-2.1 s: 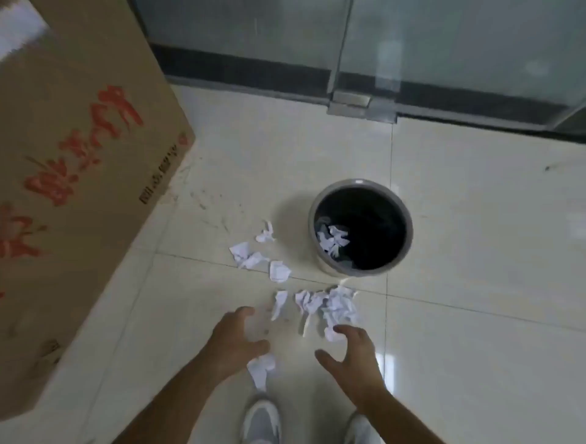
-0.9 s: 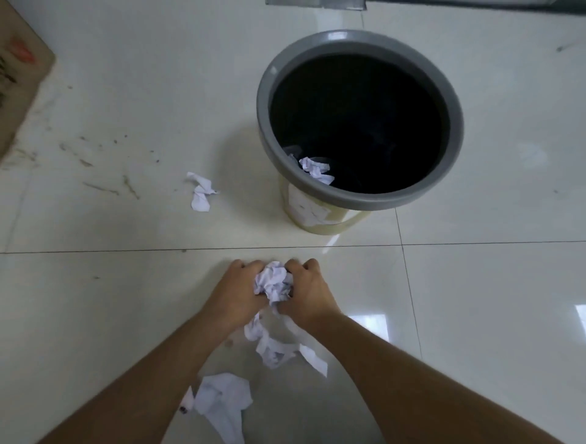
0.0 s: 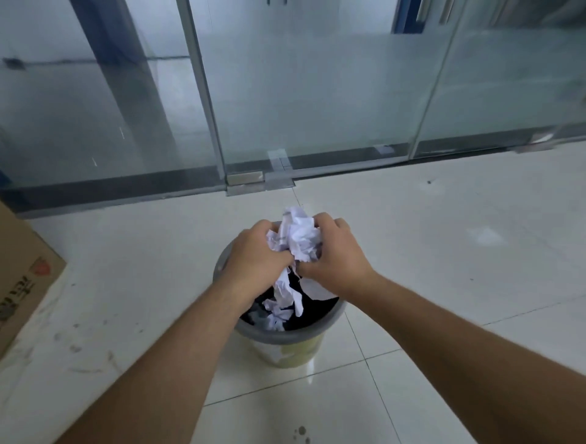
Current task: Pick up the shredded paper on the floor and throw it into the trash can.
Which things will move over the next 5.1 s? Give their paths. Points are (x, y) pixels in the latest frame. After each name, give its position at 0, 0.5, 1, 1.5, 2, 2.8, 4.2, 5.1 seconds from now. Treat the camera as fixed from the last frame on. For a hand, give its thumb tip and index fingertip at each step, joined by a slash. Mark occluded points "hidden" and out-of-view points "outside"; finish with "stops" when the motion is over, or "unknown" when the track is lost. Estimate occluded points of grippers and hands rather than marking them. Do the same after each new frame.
large bunch of white paper scraps: (297, 240) (276, 310) (276, 310) (276, 310) (276, 310) (276, 310) hidden hidden
small bunch of white paper scraps: outside outside outside outside outside (271, 242) hidden hidden
left hand: (293, 253)/(283, 249) (231, 248)/(217, 226) (197, 369)/(193, 334) outside outside (273, 261)/(275, 237) outside (267, 259)/(247, 234)
right hand: (295, 270)/(308, 236) (276, 278)/(287, 218) outside/(238, 432) outside outside (273, 267)/(279, 244) (218, 347)/(222, 295) (286, 281)/(299, 242)

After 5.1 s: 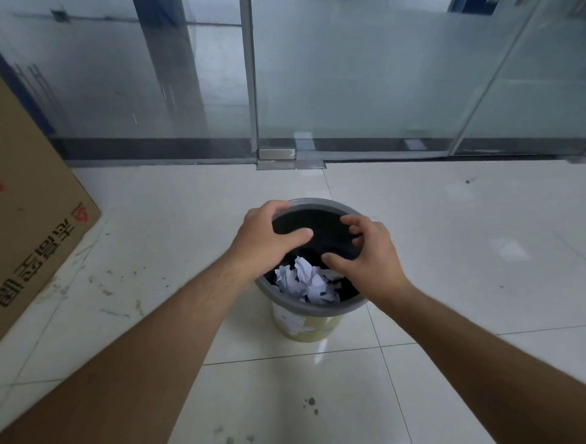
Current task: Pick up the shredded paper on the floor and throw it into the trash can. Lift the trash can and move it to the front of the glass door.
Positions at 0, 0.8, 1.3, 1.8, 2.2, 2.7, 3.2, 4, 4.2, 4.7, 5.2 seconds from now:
left hand: (310, 229)/(290, 203) (253, 264)/(253, 246) unknown
right hand: (324, 254)/(342, 217) (378, 269)/(377, 247) unknown

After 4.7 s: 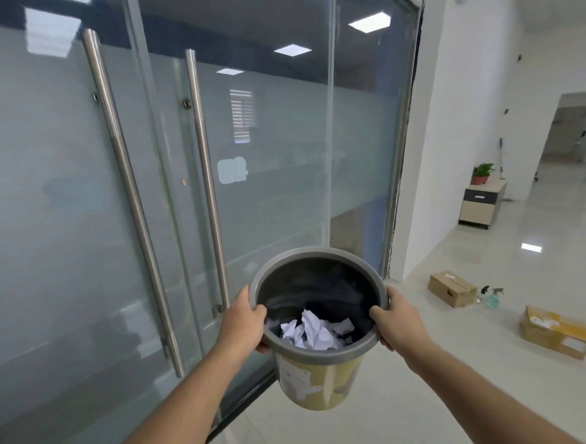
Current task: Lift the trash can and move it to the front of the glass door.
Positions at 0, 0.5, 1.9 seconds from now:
yellow trash can with gray rim: (318, 319) (300, 290) outside
left hand: (261, 303)/(261, 287) (255, 281)/(256, 267) outside
right hand: (376, 315)/(367, 296) (347, 286)/(340, 273) outside

